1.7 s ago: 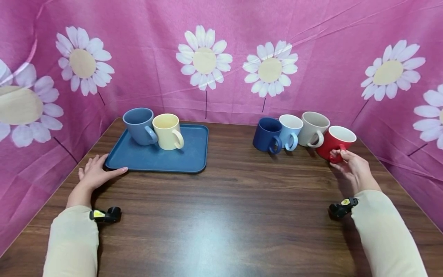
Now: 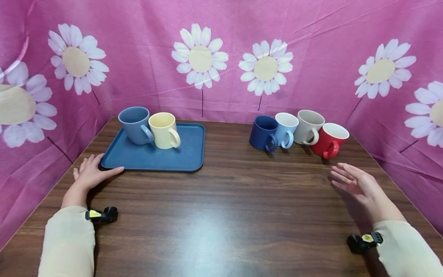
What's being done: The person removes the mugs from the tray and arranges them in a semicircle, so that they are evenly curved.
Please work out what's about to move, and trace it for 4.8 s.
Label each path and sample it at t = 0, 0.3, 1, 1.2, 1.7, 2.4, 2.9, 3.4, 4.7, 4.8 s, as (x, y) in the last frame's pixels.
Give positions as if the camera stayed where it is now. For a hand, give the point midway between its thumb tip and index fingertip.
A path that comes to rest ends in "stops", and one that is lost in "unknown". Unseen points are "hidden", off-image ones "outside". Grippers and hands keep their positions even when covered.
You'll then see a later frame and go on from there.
pale yellow mug: (163, 130) (163, 130) (163, 130) (163, 130) (163, 130) (163, 130) (163, 130) (163, 130) (170, 138) (171, 138)

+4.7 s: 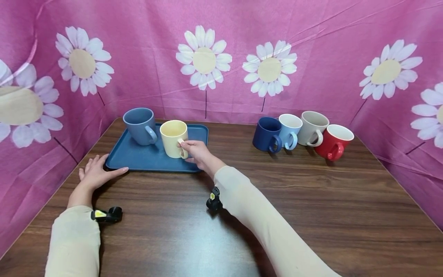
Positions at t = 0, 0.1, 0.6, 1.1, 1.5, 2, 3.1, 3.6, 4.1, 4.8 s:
pale yellow mug: (174, 138) (175, 139) (178, 144) (182, 138) (197, 136) (227, 144) (257, 151) (260, 149) stops
right hand: (181, 144) (182, 146) (186, 151) (191, 148) (207, 147) (240, 155) (273, 162) (275, 159) (277, 157) (277, 156)

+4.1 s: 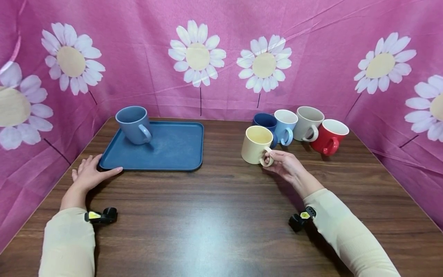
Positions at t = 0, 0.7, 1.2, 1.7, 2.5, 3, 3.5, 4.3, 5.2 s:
right hand: (273, 154) (273, 153) (284, 154) (293, 161) (267, 161) (225, 153) (190, 144) (163, 127) (148, 129)

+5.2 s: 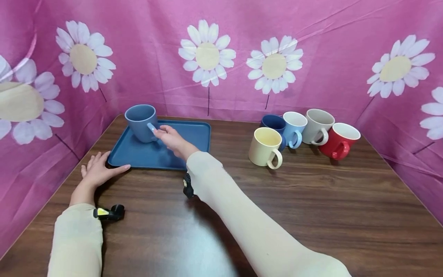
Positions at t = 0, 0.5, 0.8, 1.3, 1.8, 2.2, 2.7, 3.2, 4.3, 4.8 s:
large slate-blue mug: (142, 123) (142, 123) (145, 124) (146, 124) (146, 133) (152, 138) (159, 138) (179, 145) (248, 166) (261, 170)
right hand: (157, 128) (157, 126) (155, 129) (147, 131) (155, 139) (162, 145) (172, 146) (197, 156) (272, 178) (284, 182)

